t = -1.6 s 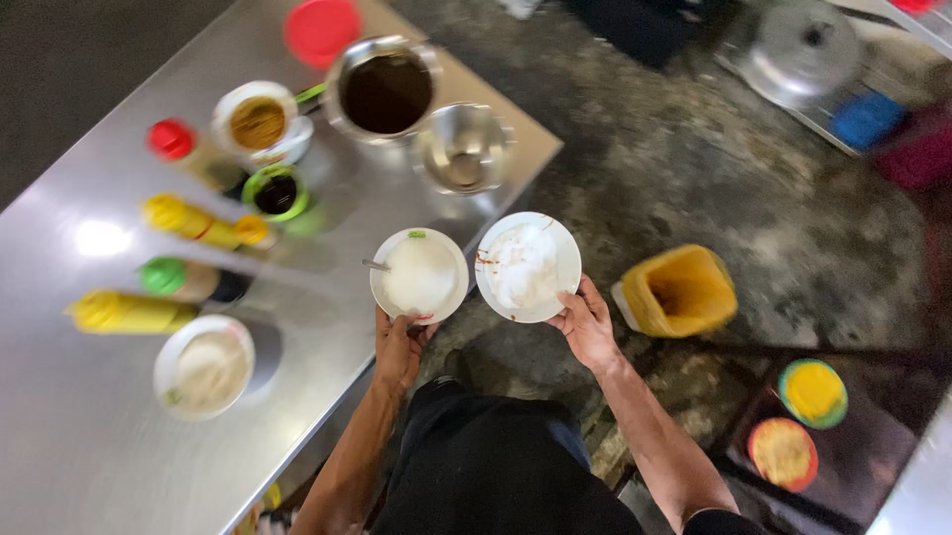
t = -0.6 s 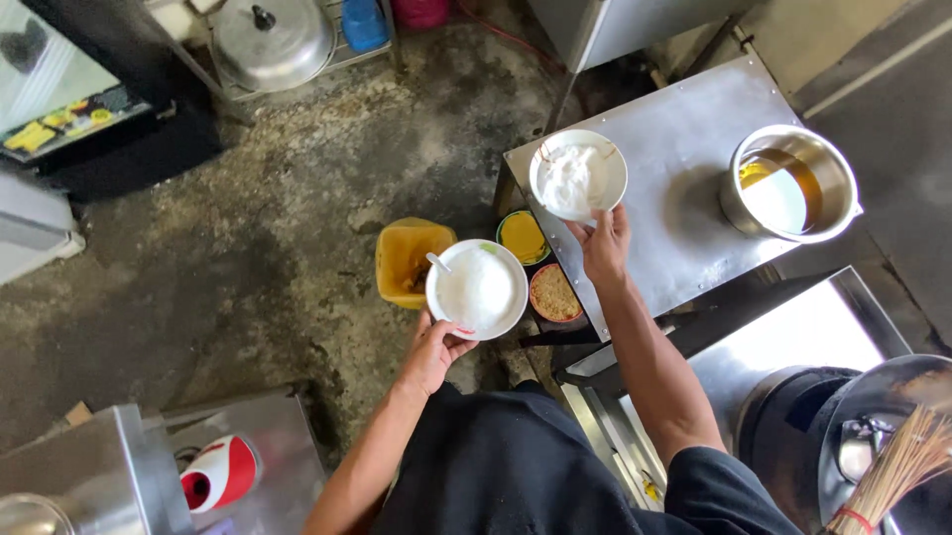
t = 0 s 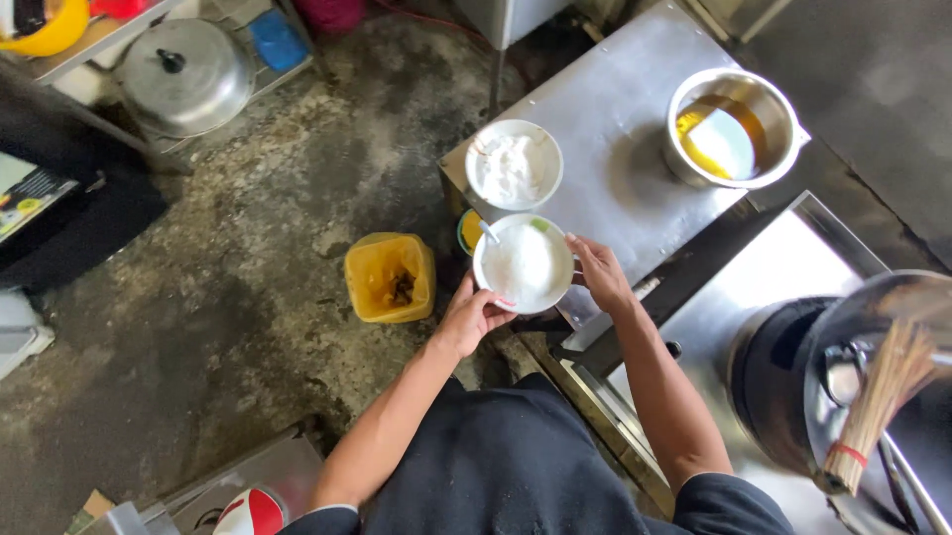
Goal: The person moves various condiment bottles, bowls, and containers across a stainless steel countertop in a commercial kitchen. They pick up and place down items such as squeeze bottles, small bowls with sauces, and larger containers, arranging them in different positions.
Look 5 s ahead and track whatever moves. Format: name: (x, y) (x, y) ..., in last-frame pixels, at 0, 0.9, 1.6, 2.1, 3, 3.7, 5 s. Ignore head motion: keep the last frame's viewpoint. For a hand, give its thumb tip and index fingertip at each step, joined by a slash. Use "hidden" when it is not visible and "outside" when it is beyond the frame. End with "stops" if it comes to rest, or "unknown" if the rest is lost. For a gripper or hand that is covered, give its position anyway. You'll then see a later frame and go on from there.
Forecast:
white bowl of white granules with spoon: (524, 263) (503, 307) stops
small yellow-lidded jar: outside outside outside outside outside (80, 451) (468, 256)
green cup of dark sauce: outside outside outside outside outside (173, 315) (561, 264)
left hand: (496, 293)/(491, 265) (395, 275)/(381, 258) outside outside outside (115, 445)/(66, 450) (479, 272)/(468, 237)
right hand: (573, 236)/(555, 241) (428, 228)/(447, 238) outside outside outside (122, 378)/(69, 303) (486, 282)/(501, 231)

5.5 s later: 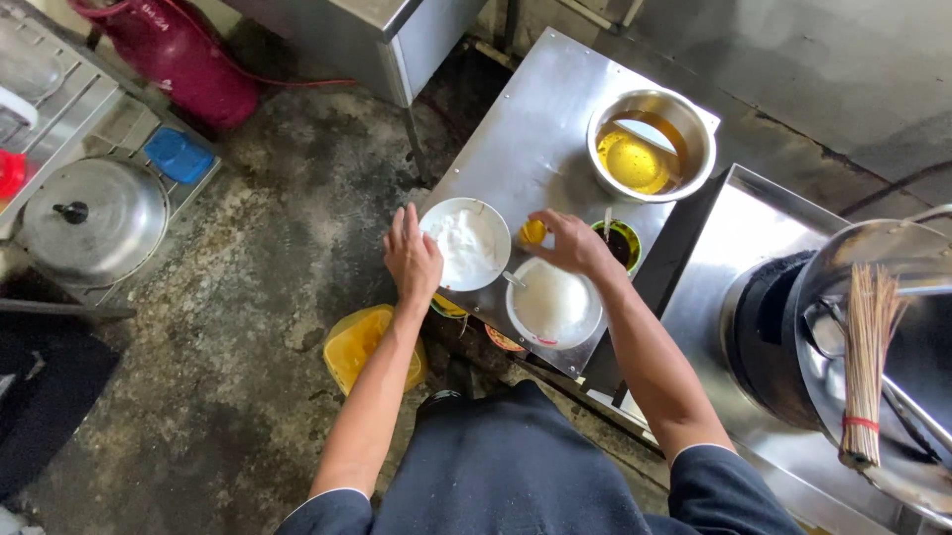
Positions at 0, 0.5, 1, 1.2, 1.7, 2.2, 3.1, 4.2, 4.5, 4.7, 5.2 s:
stained white bowl of white powder: (464, 244) (438, 232) (486, 104) stops
small yellow-lidded jar: (533, 232) (538, 178) (544, 119) stops
white bowl of off-white powder: outside outside outside outside outside outside outside (583, 73) (570, 108) (558, 109) (540, 100)
left hand: (428, 235)/(412, 204) (413, 239)/(403, 221) (262, 322)/(237, 304) (201, 407)/(177, 395) outside outside outside (464, 161)/(447, 136) (473, 156)/(450, 132) (465, 151)/(442, 127) (445, 152)/(417, 129)
right hand: (530, 244)/(532, 214) (475, 214)/(477, 190) (257, 280)/(280, 275) (165, 364)/(178, 351) outside outside outside (615, 84)/(612, 75) (596, 112)/(602, 99) (592, 121)/(591, 109) (497, 86)/(498, 82)

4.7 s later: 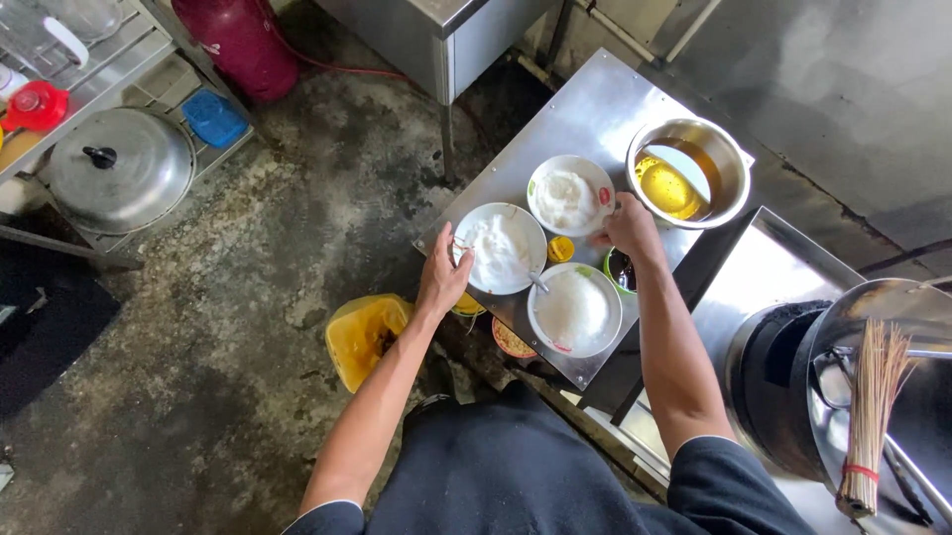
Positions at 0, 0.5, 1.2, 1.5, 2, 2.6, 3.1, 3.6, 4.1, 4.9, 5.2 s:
white bowl of off-white powder: (570, 195) (432, 165) stops
green-capped squeeze bottle: outside outside outside outside outside outside outside outside (52, 255) (282, 137) (333, 127)
yellow squeeze bottle with red band: outside outside outside outside outside outside outside outside (253, 128) (359, 118) (368, 96)
left hand: (471, 251)/(446, 223) (449, 251)/(419, 224) (168, 421)/(110, 434) outside outside outside outside (35, 399)/outside (219, 255)/(185, 235) (352, 171)/(326, 134) (377, 164)/(356, 118)
right hand: (607, 215)/(606, 199) (504, 177)/(505, 169) (175, 397)/(182, 380) (170, 503)/(171, 475) outside outside outside outside (302, 136)/(323, 101) (380, 142)/(397, 102) (382, 125)/(401, 86)

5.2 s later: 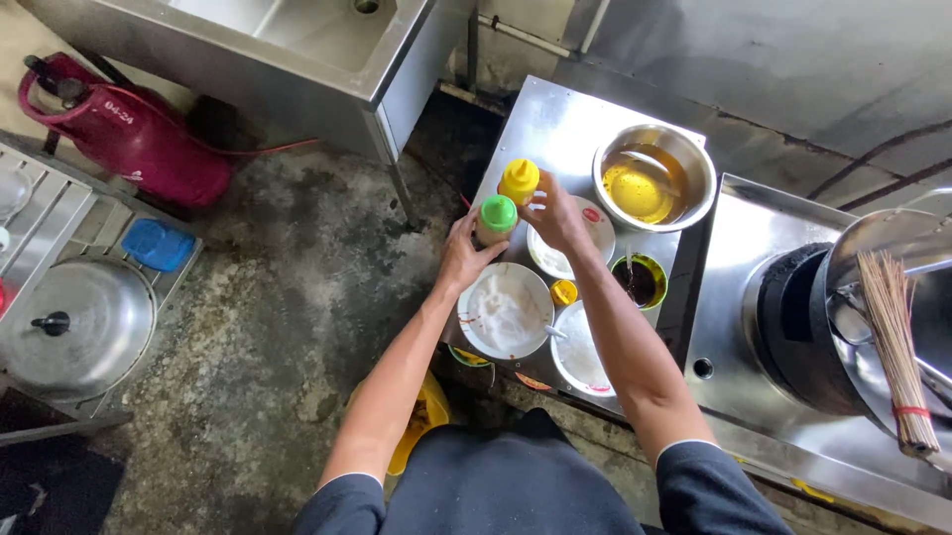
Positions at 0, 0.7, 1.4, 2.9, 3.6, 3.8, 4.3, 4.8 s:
green-capped squeeze bottle: (495, 221) (368, 300) stops
yellow squeeze bottle with red band: (518, 186) (387, 272) stops
plain yellow squeeze bottle: outside outside outside outside outside outside (70, 393) (173, 337)
red-capped sauce bottle: outside outside outside outside outside outside (332, 220) (430, 215)
left hand: (506, 247)/(480, 204) (346, 272)/(301, 244) outside outside outside (60, 464)/(9, 467) (246, 355)/(223, 328) (308, 313)/(283, 285)
right hand: (514, 209)/(531, 170) (376, 231)/(399, 235) outside outside outside (29, 392)/(21, 330) (352, 212)/(384, 180) (428, 219)/(461, 188)

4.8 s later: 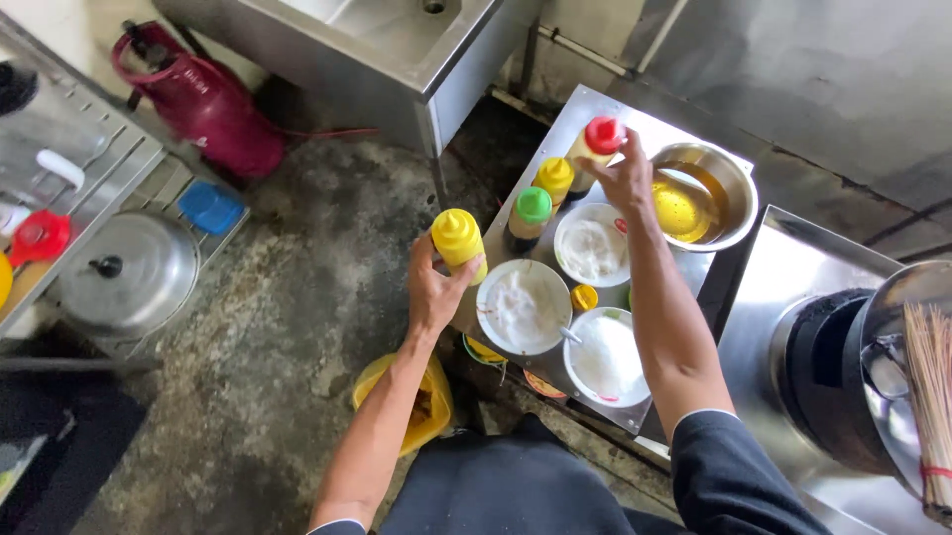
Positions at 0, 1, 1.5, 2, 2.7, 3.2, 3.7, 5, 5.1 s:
plain yellow squeeze bottle: (458, 245) (776, 154) (687, 128) (686, 138) (653, 119) stops
red-capped sauce bottle: (593, 153) (640, 180) stops
left hand: (481, 258)/(451, 229) (584, 218)/(569, 176) (555, 184)/(569, 180) (589, 167)/(600, 169) (587, 180)/(606, 181) (541, 181)/(552, 182) (392, 247)/(397, 228) outside outside
right hand: (578, 162)/(615, 126) (733, 157)/(780, 139) (658, 155)/(672, 135) (621, 230)/(682, 169) (610, 228)/(656, 171) (589, 227)/(627, 176) (507, 255)/(487, 238) outside outside

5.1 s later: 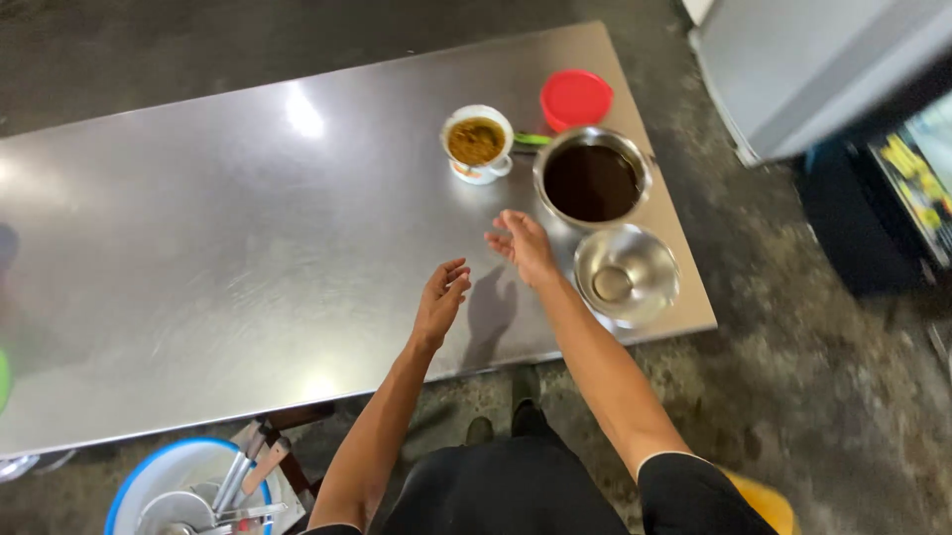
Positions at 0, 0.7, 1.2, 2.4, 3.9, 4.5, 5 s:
white handled pot of garlic oil: (478, 143) (493, 156) (503, 199) outside outside outside outside
left hand: (464, 276)/(463, 259) (452, 216)/(450, 205) (462, 211)/(467, 198) (578, 472)/(587, 459) outside outside outside
right hand: (509, 213)/(503, 214) (512, 185)/(510, 186) (526, 231)/(524, 232) outside outside outside outside

